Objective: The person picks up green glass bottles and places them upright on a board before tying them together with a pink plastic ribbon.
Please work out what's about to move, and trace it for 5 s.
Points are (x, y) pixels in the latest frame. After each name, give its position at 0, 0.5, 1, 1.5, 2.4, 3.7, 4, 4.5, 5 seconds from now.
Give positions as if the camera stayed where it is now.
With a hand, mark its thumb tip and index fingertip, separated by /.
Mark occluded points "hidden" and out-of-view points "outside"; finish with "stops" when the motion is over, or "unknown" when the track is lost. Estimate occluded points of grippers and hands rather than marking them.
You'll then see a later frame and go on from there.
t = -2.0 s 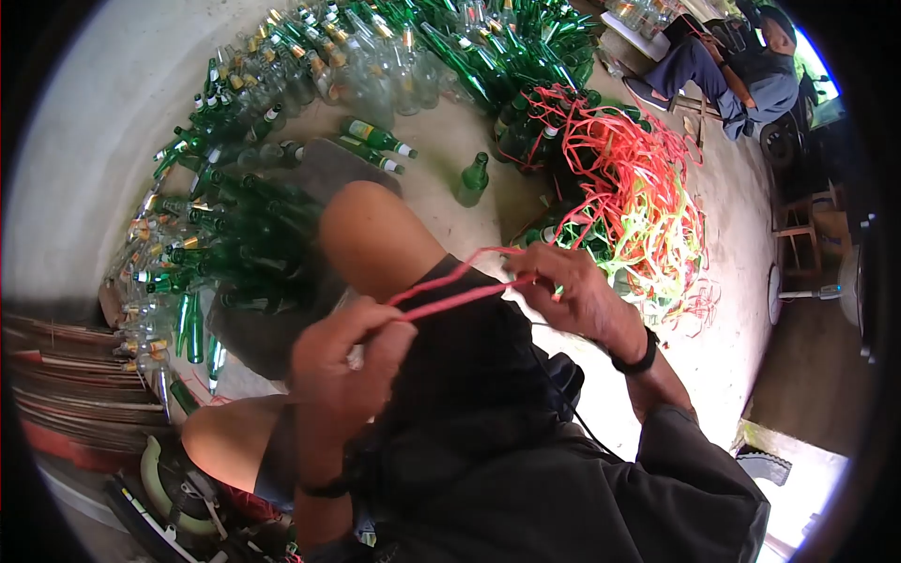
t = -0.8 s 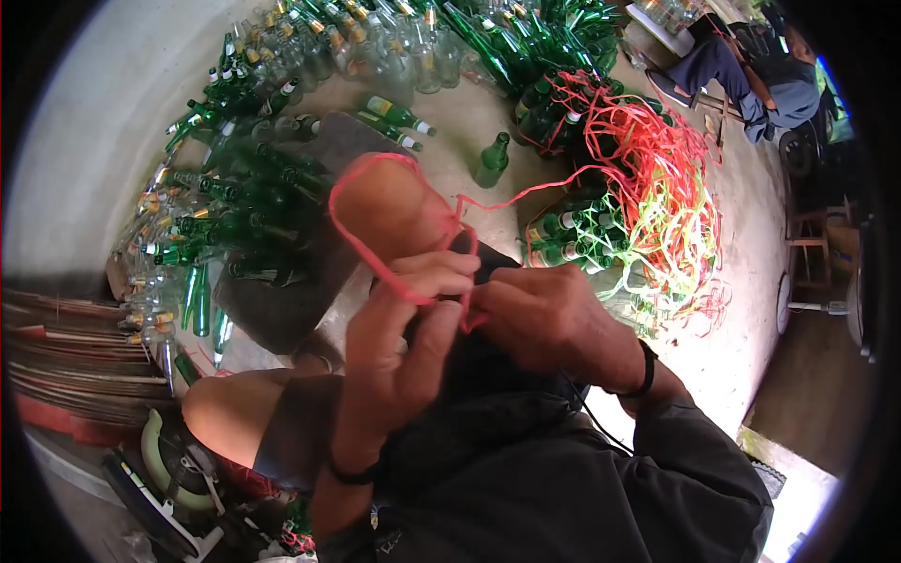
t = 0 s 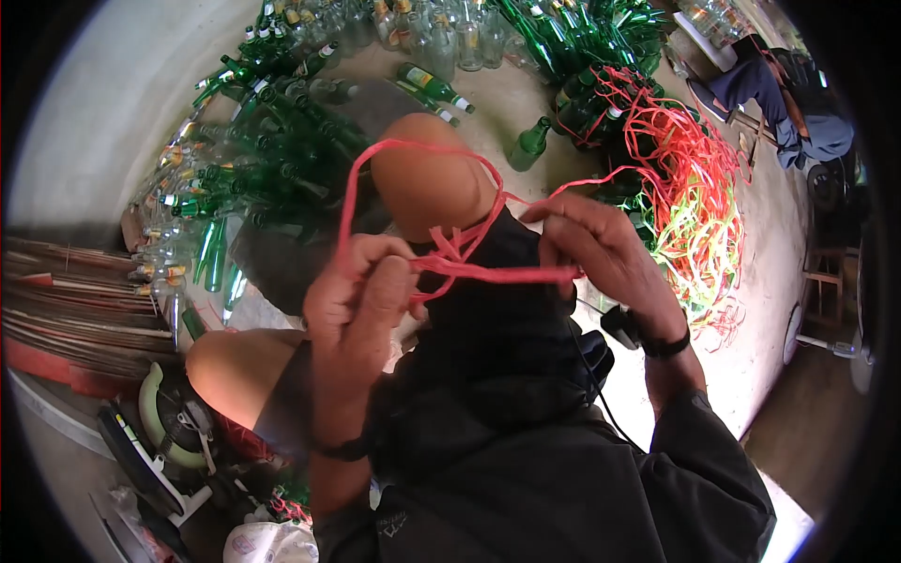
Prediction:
pink plastic ribbon: (450, 265) (319, 264) (271, 201) (426, 228) (316, 260) (408, 241) (317, 274) (367, 265) (452, 252)
left hand: (405, 261)/(420, 261) (208, 293)/(235, 280) (172, 294)/(184, 280) (503, 234)/(502, 224) (227, 272)/(225, 253) (421, 262)/(422, 281) (222, 307)/(235, 313) (332, 271)/(344, 262) (493, 275)/(492, 293)
right hand: (545, 238)/(524, 242) (547, 203)/(546, 200) (591, 186)/(599, 191) (521, 266)/(540, 267) (599, 201)/(601, 197) (571, 225)/(575, 224) (600, 212)/(603, 209) (561, 254)/(577, 256) (515, 272)/(527, 263)

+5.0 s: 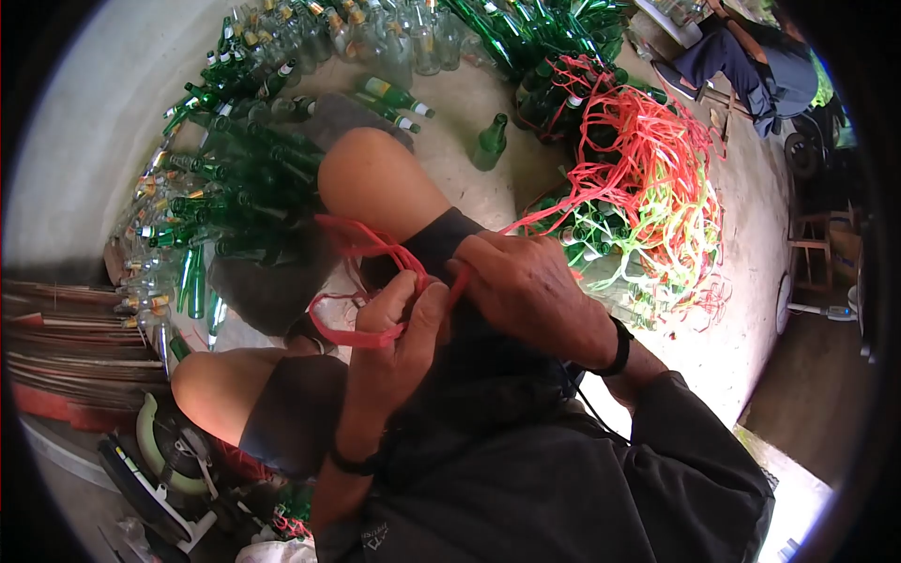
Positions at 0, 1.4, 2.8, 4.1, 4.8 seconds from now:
pink plastic ribbon: (397, 265) (351, 253) (310, 324) (358, 284) (380, 259)
left hand: (437, 284)/(440, 302) (382, 267)/(395, 271) (249, 343)/(256, 328) (373, 288)/(384, 288) (366, 260)/(383, 242)
right hand: (465, 278)/(476, 267) (510, 257)/(517, 258) (556, 148)/(543, 159) (387, 254)/(386, 250) (398, 207)/(390, 203)

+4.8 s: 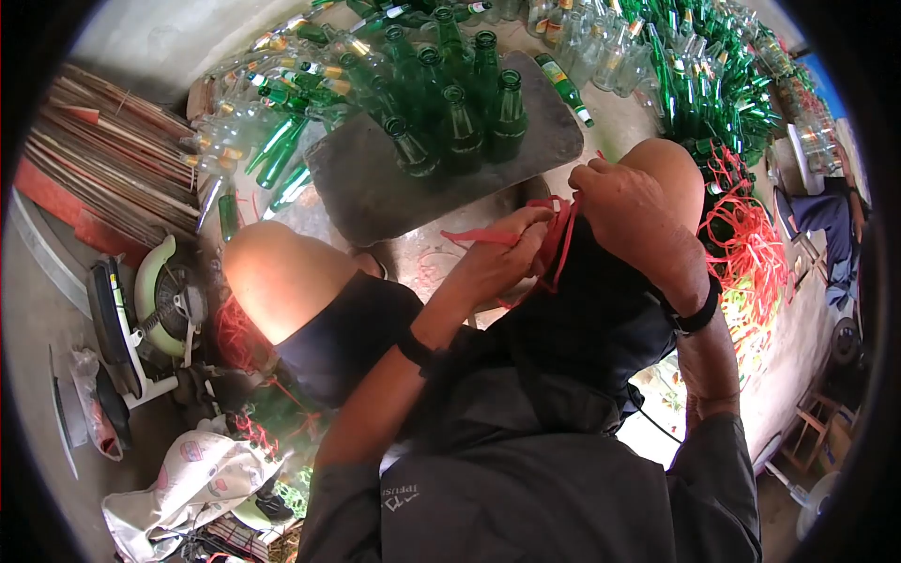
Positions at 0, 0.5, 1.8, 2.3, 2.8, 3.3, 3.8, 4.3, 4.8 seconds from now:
pink plastic ribbon: (549, 232) (537, 203) (541, 176) (536, 173) (539, 189) (536, 200) (531, 212) (547, 238) (507, 214)
left hand: (542, 226)/(553, 218) (576, 198)/(583, 179) (436, 182)/(452, 188) (428, 194)/(442, 205) (425, 211)/(435, 221) (382, 227)/(396, 238) (365, 247)/(386, 252) (445, 219)/(474, 230) (445, 256)/(464, 269)
right hand: (593, 199)/(588, 190) (624, 189)/(617, 146) (636, 140)/(624, 144) (688, 103)/(686, 105) (740, 101)/(737, 104) (745, 121)/(746, 128) (715, 134)/(716, 144) (620, 207)/(614, 142) (547, 240)/(553, 235)

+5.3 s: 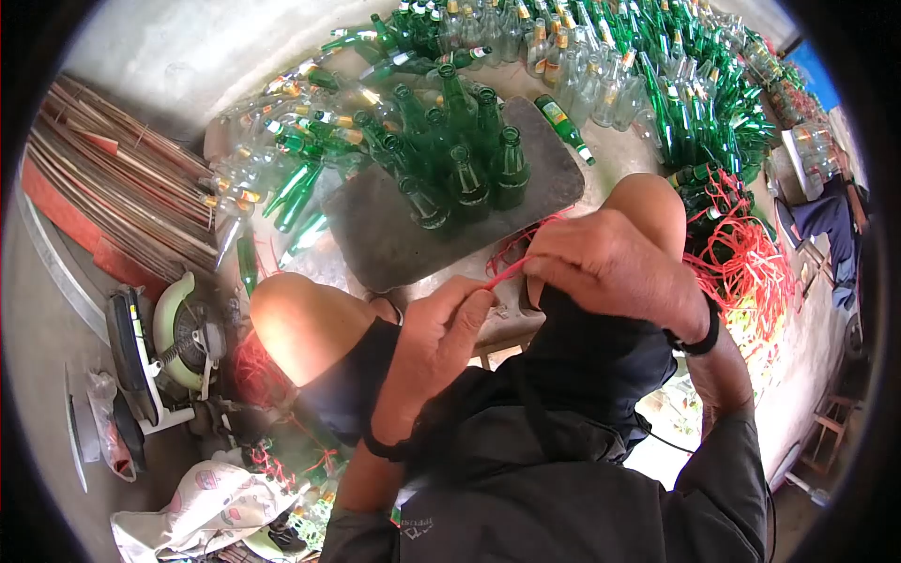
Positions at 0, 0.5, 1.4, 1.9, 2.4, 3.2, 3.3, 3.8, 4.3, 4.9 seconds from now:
pink plastic ribbon: (507, 273) (469, 146) (409, 57) (434, 102) (533, 228) (517, 154) (516, 150) (520, 145) (527, 138) (553, 132)
left hand: (485, 297)/(492, 301) (362, 204)/(379, 227) (302, 133)/(313, 138) (362, 172)/(372, 177) (380, 196)/(386, 200) (389, 205)/(390, 202) (393, 204)/(393, 203) (395, 215)/(396, 216) (403, 227)/(408, 232) (405, 230)/(409, 234)
right hand: (536, 270)/(542, 264) (576, 113)/(597, 133) (490, 35)/(501, 52) (481, 97)/(497, 107) (497, 121)/(505, 134) (536, 170)/(539, 174) (541, 168)/(545, 173) (535, 158)/(539, 162) (556, 150)/(556, 160) (608, 152)/(611, 160)

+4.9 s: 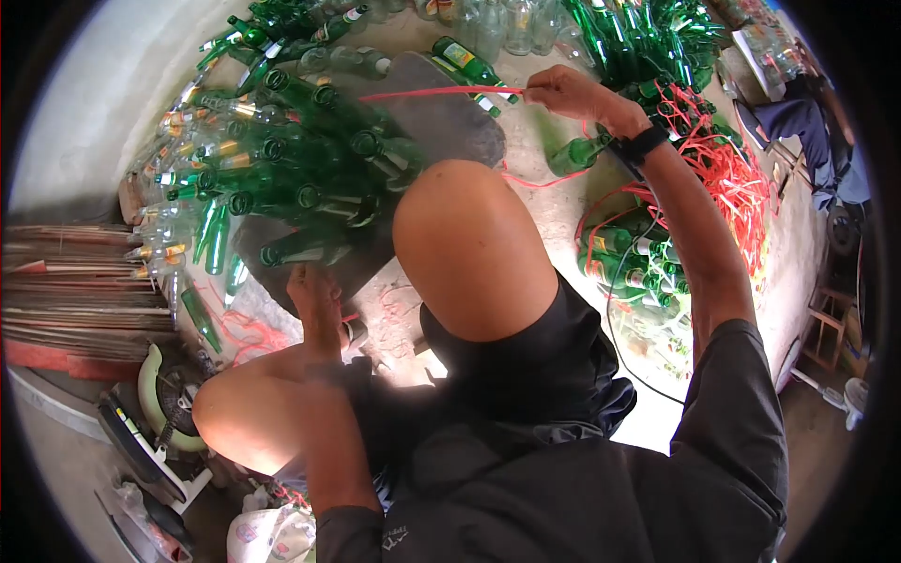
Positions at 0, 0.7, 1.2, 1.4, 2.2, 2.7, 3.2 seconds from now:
pink plastic ribbon: (448, 91) (465, 113) (445, 141) (447, 146) (457, 206) (463, 201) (457, 187)
left hand: (313, 257)/(319, 261) (316, 258)/(319, 256) (339, 261)/(350, 265) (350, 263)/(360, 263) (391, 245)/(398, 246) (420, 212)/(432, 212) (429, 190)/(442, 186)
right hand: (526, 97)/(532, 105) (561, 136)/(565, 147) (541, 201)/(535, 185) (550, 201)/(542, 177) (467, 217)/(462, 210) (475, 209)/(467, 209) (485, 228)/(478, 231)

